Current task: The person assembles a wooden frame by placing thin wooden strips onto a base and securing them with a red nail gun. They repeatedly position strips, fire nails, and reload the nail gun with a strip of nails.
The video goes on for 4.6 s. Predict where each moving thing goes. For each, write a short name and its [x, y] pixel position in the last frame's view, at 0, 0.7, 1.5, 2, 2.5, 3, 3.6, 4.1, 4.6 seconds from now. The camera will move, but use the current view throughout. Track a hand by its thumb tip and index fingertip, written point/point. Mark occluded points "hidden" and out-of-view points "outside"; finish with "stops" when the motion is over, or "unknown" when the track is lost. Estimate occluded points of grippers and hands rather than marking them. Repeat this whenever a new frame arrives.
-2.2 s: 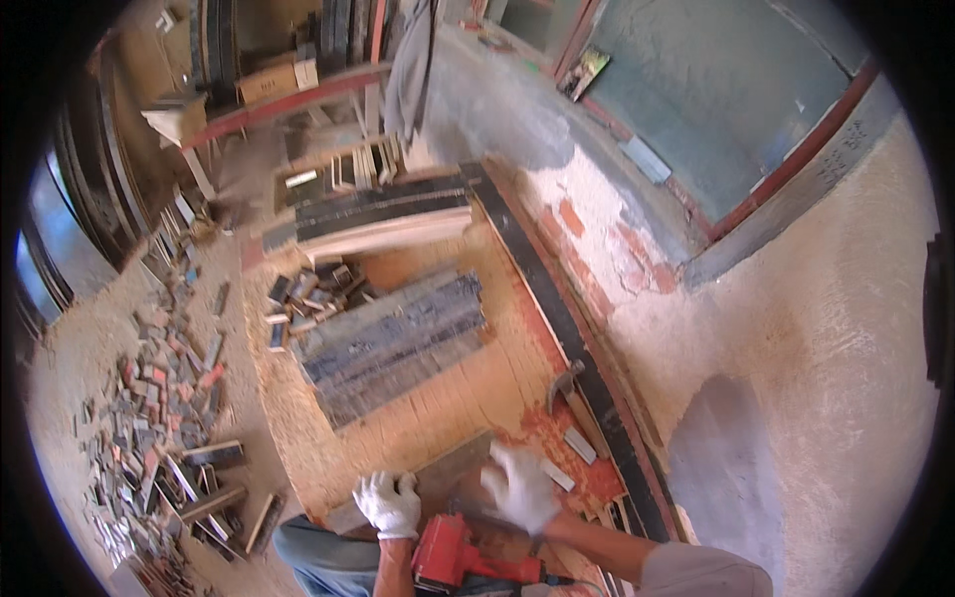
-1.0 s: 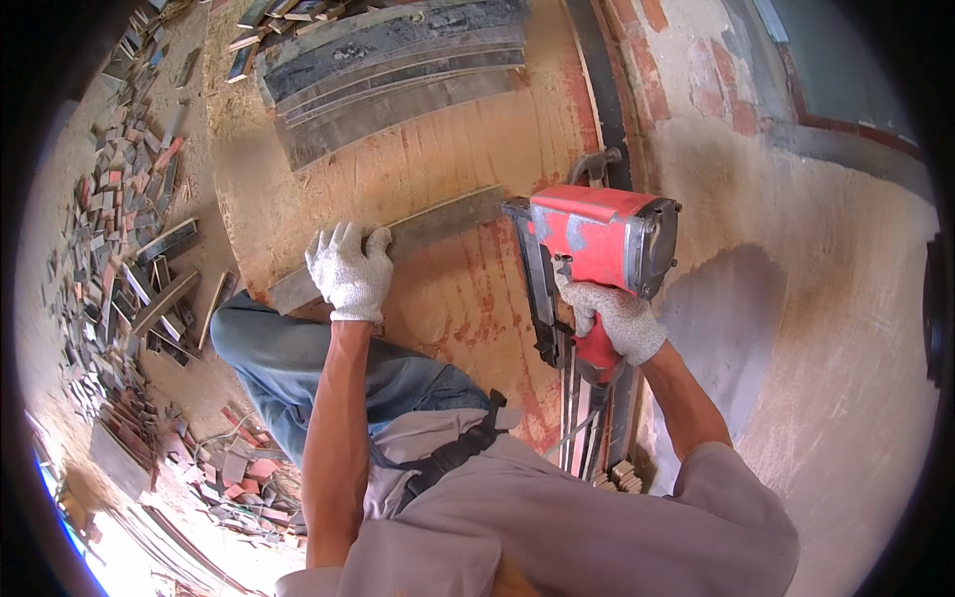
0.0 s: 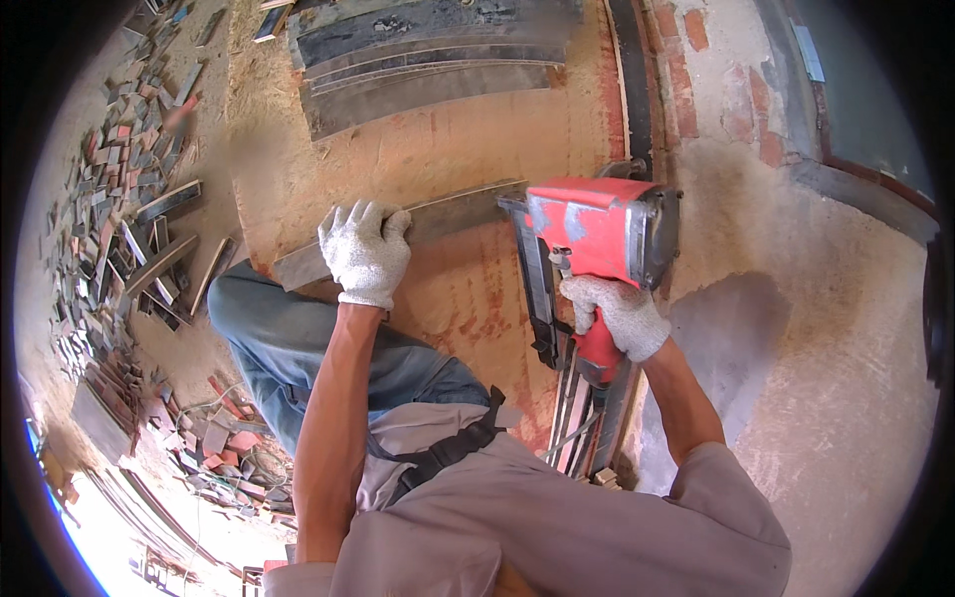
red nail gun: [588, 254] [539, 255] [548, 270] [564, 285] [544, 294] [544, 295] [505, 310] [568, 282] [569, 279]
dark wooden strips: [410, 227] [410, 226] [394, 216] [457, 216] [446, 231] [451, 224] [452, 220] stops
left hand: [398, 214]/[394, 220] [401, 213]/[395, 220] [288, 238]/[287, 262] [365, 244]/[370, 238] [369, 243]/[380, 245] [372, 239]/[385, 242] [372, 238]/[386, 240] [367, 235]/[379, 240] [361, 235]/[373, 239]
right hand: [563, 285]/[567, 294] [526, 288]/[522, 298] [511, 299]/[514, 304] [524, 313]/[529, 329] [524, 316]/[524, 334] [517, 321]/[514, 316] [485, 331]/[491, 338] [541, 305]/[545, 318] [541, 317]/[542, 307]

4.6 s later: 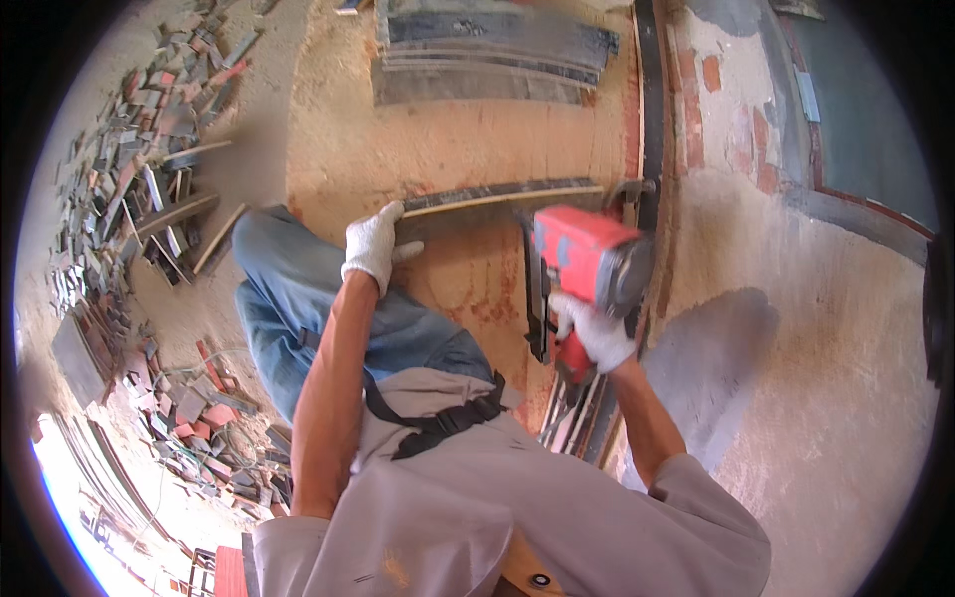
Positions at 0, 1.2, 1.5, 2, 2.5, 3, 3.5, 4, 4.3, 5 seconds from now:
red nail gun: [582, 269] [454, 295] stops
dark gray wooden strips: hidden [460, 75] [417, 189] [446, 171] [485, 174] [457, 198] [453, 196] [441, 204] [441, 209] [435, 213]
left hand: [396, 202]/[405, 211] [297, 203]/[280, 190] [363, 188]/[321, 166] [369, 183]/[325, 166] [353, 183]/[328, 186] [327, 180]/[327, 186] [330, 183]/[325, 189] [337, 200]/[322, 195] [331, 208]/[313, 202] [326, 214]/[306, 206]
right hand: [550, 306]/[551, 299] [536, 89]/[543, 77] [489, 191]/[494, 169] [541, 153]/[553, 156] [601, 188]/[604, 180] [571, 206]/[574, 194] [562, 200]/[566, 188] [548, 205]/[551, 196] [544, 212]/[547, 202] [543, 212]/[546, 204]

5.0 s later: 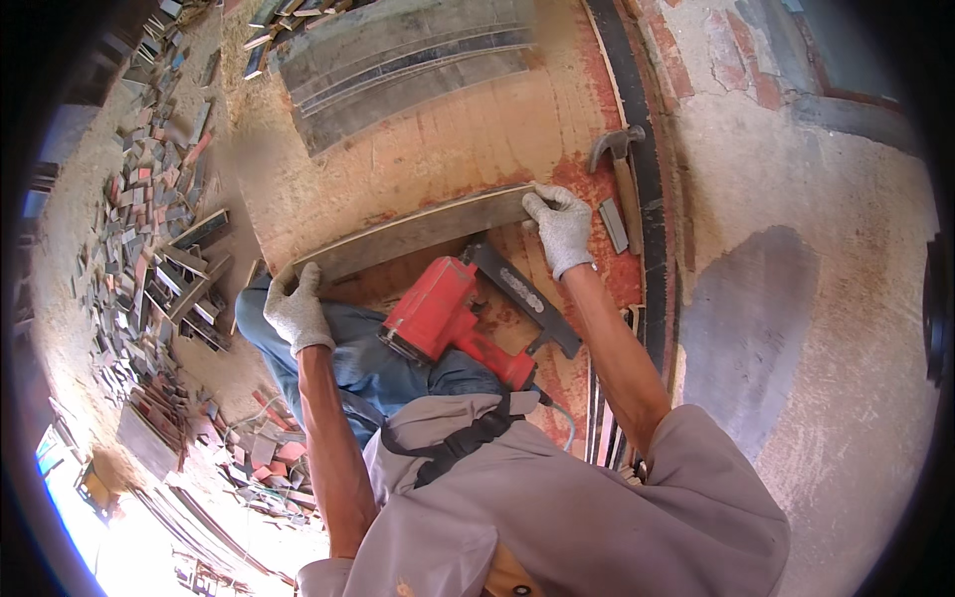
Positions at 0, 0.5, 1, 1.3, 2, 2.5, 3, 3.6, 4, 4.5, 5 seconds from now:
red nail gun: [448, 313] [448, 313] [448, 313] [448, 313] [496, 308] [616, 238] [614, 233] [577, 235] [553, 235] [559, 244] [573, 258]
dark gray wooden strips: [412, 233] [432, 227] [427, 221] [429, 226] [429, 231] [424, 227] [421, 228] [415, 228] [418, 227] [390, 235] [453, 212]
left hand: [311, 266]/[293, 264] [386, 235]/[373, 234] [401, 226]/[395, 229] [402, 225]/[395, 228] [402, 218]/[390, 222] [402, 220]/[396, 222] [402, 221]/[399, 225] [407, 220]/[401, 224] [409, 218]/[402, 224] [310, 242]/[293, 267] [371, 239]/[382, 245]
right hand: [524, 196]/[526, 186] [521, 197]/[522, 195] [511, 193]/[514, 188] [516, 194]/[523, 186] [496, 351]/[504, 302] [593, 264]/[592, 277] [592, 258]/[586, 264] [557, 270]/[544, 257] [532, 272]/[519, 260] [540, 275]/[532, 281] [551, 292]/[550, 308]

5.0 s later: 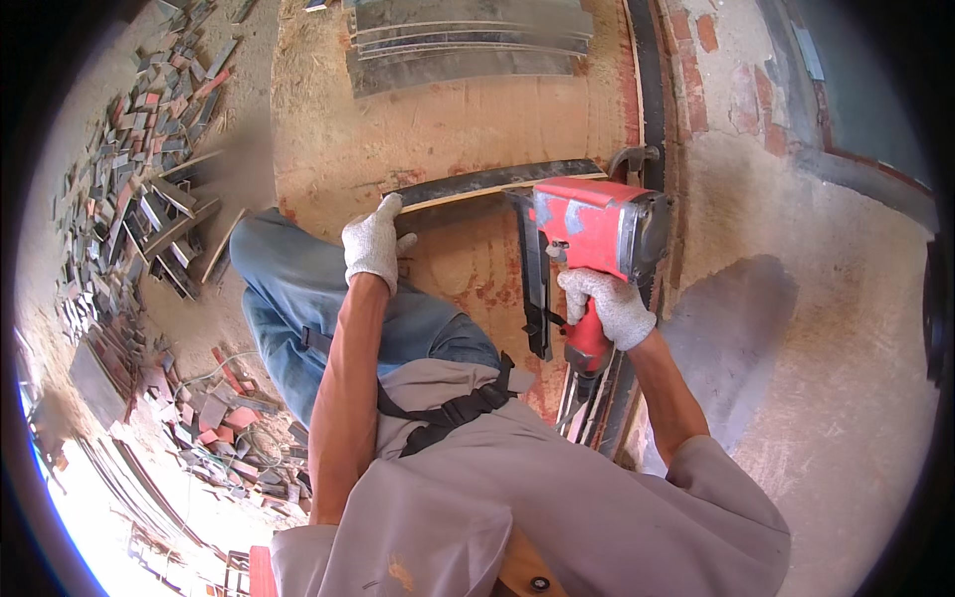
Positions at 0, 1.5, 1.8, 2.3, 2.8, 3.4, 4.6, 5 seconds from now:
red nail gun: [588, 248] [522, 257] [524, 263] [445, 293] stops
dark gray wooden strips: [477, 187] [479, 184] [480, 183] [204, 210] hidden hidden hidden hidden
mottled light gray wooden strips: hidden hidden hidden hidden [459, 20] [426, 167] [427, 183] [429, 190]
left hand: [392, 195]/[398, 204] [399, 195]/[410, 198] [399, 194]/[407, 202] [123, 266]/[134, 264] [248, 230]/[232, 228] [320, 178]/[290, 164] [303, 185]/[304, 200] [322, 203]/[300, 195]
right hand: [564, 275]/[559, 290] [502, 294]/[509, 303] [499, 307]/[502, 281] [465, 304]/[472, 276] [561, 34]/[582, 6] [532, 170]/[535, 149] [545, 169]/[546, 157] [541, 178]/[542, 171]

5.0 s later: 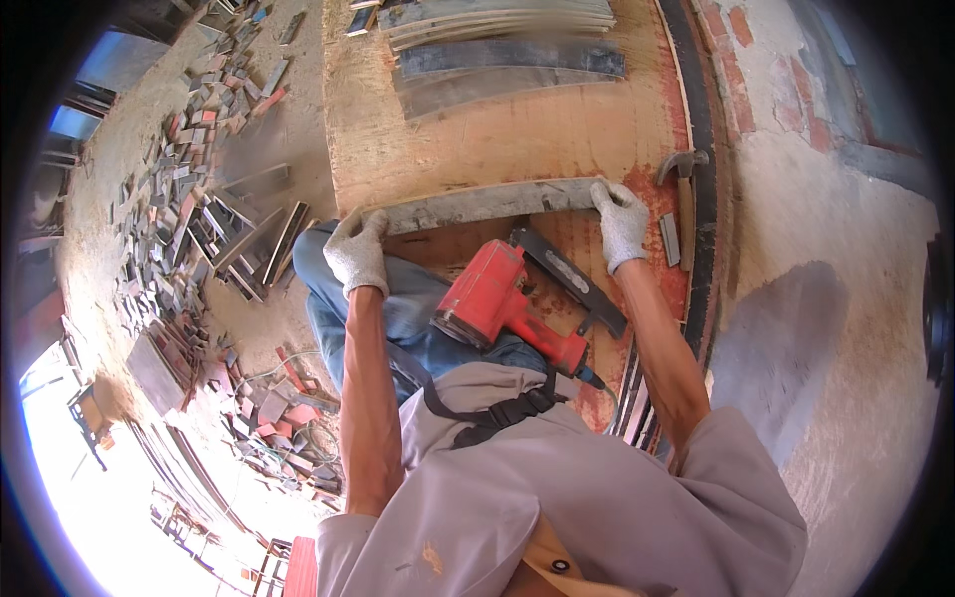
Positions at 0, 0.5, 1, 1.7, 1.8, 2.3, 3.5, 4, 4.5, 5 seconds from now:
red nail gun: [500, 300] [500, 300] [500, 300] [500, 300] [500, 300] [500, 300] [497, 300] [662, 264] [667, 235] [655, 236]
left hand: [382, 214]/[361, 207] [376, 223]/[360, 219] [372, 226]/[358, 220] [372, 224]/[358, 218] [372, 224]/[357, 219] [371, 222]/[359, 220] [473, 196]/[464, 195] stops
right hand: [593, 187]/[595, 180] [591, 195]/[593, 185] [589, 200]/[592, 190] [587, 200]/[593, 188] [588, 200]/[593, 188] [589, 196]/[593, 188] [501, 337]/[536, 286] [630, 294]/[628, 301] [642, 263]/[638, 274] [630, 268]/[620, 254]

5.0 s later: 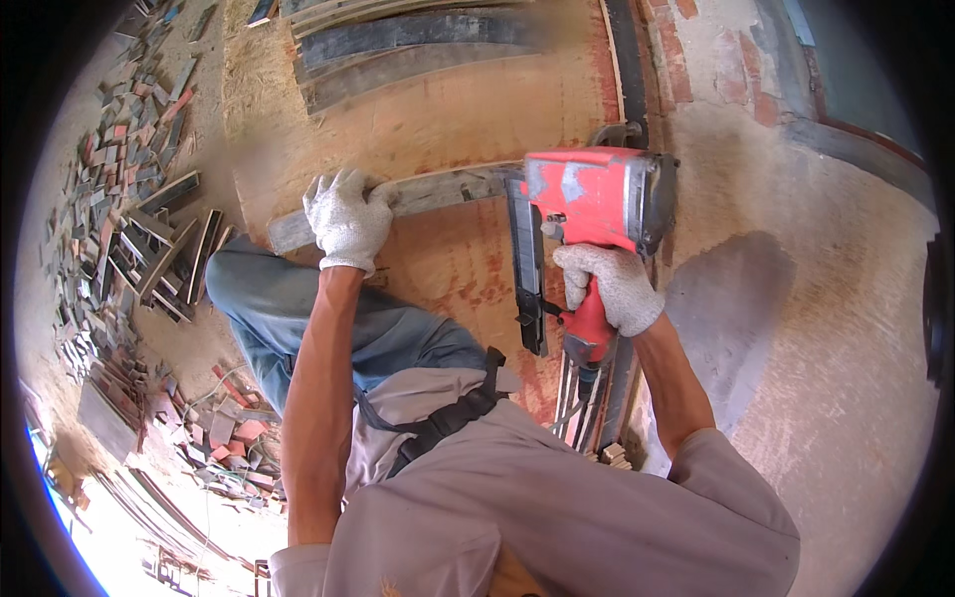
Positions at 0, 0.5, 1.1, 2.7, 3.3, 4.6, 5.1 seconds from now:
red nail gun: [589, 224] [564, 225] [540, 230] [519, 249] [505, 281] [425, 296] [425, 296]
mottled light gray wooden strips: [403, 196] [394, 199] [381, 201] [456, 195] [432, 197] hidden hidden
pale-edged wooden strips: hidden hidden hidden hidden hidden [374, 170] [402, 178]
left hand: [386, 189]/[378, 190] [390, 189]/[381, 191] [299, 198]/[266, 217] [371, 212]/[384, 213] [327, 213]/[336, 209] [280, 208]/[245, 203] [298, 206]/[273, 210]
right hand: [562, 255]/[549, 239] [536, 257]/[530, 253] [515, 258]/[501, 236] [492, 288]/[499, 307] [488, 328]/[498, 289] [478, 156]/[480, 134] [511, 147]/[515, 149]

